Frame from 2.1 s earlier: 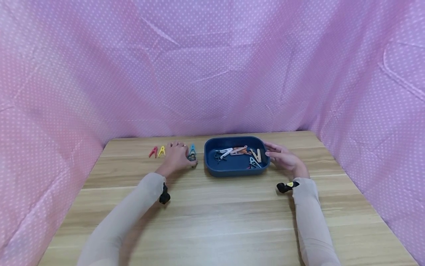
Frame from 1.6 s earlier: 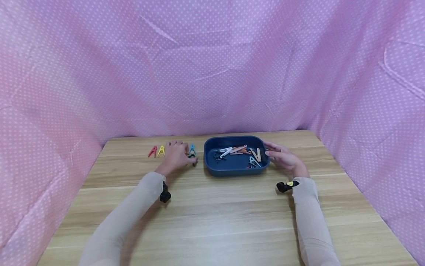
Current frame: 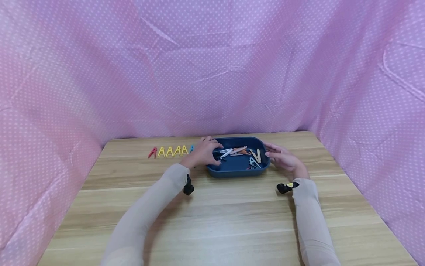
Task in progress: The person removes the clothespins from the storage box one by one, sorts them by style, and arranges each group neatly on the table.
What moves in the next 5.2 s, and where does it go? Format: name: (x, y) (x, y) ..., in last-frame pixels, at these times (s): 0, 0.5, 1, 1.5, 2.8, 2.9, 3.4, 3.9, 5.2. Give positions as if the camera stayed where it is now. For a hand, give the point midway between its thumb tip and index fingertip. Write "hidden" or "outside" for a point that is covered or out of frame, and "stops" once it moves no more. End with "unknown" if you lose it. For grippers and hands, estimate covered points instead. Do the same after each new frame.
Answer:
dark green rounded clothespin: (218, 157) (219, 157) (219, 158) (220, 157) (214, 153) (211, 153) (194, 149) (181, 154) (180, 162)
left hand: (221, 157) (221, 159) (220, 159) (219, 160) (213, 154) (210, 153) (193, 152) (180, 157) (177, 165)

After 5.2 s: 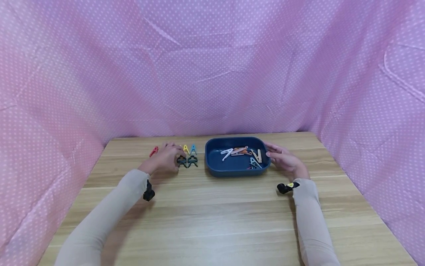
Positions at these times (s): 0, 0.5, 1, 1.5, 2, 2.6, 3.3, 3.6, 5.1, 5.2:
left hand: (179, 164) (179, 164) (180, 164) (187, 156) (208, 148) (224, 153) stops

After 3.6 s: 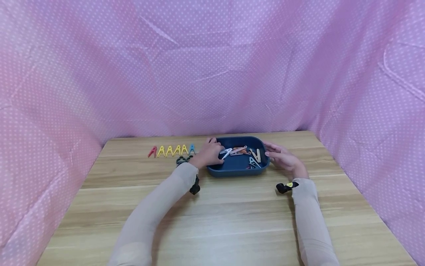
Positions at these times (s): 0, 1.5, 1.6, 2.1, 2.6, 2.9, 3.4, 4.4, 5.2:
white clothespin: (226, 152) (226, 151) (225, 151) (224, 150) (211, 143) (201, 145) (192, 157) (188, 174) (189, 173)
left hand: (223, 157) (223, 155) (223, 155) (221, 153) (208, 146) (198, 149) (188, 161) (185, 182) (189, 184)

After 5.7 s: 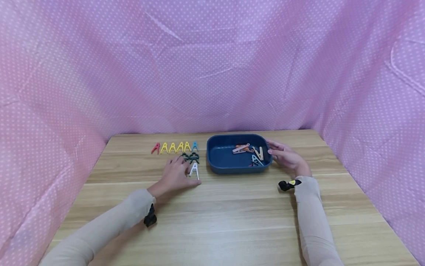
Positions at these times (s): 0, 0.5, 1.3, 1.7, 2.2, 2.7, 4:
left hand: (191, 182) (192, 179) (216, 153) (241, 152) (253, 158) (256, 161) (250, 157)

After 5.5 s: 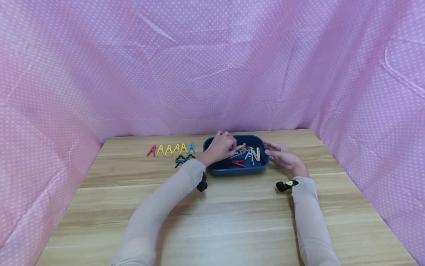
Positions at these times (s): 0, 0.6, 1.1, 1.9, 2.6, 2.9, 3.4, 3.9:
dark teal clothespin: (236, 153) (218, 144) (197, 148) (180, 169) (180, 174) (182, 176) (183, 176) (185, 175)
left hand: (233, 150) (210, 142) (188, 148) (170, 168) (170, 177) (174, 180) (174, 179) (178, 179)

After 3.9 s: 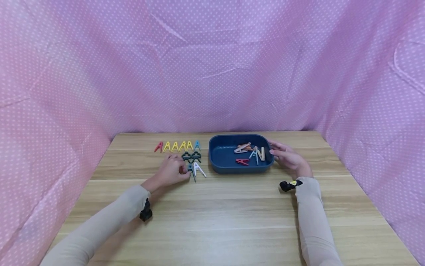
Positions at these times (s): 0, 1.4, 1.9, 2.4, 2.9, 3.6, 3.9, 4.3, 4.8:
left hand: (184, 175) (220, 146) (247, 149) (259, 154) (259, 157) stops

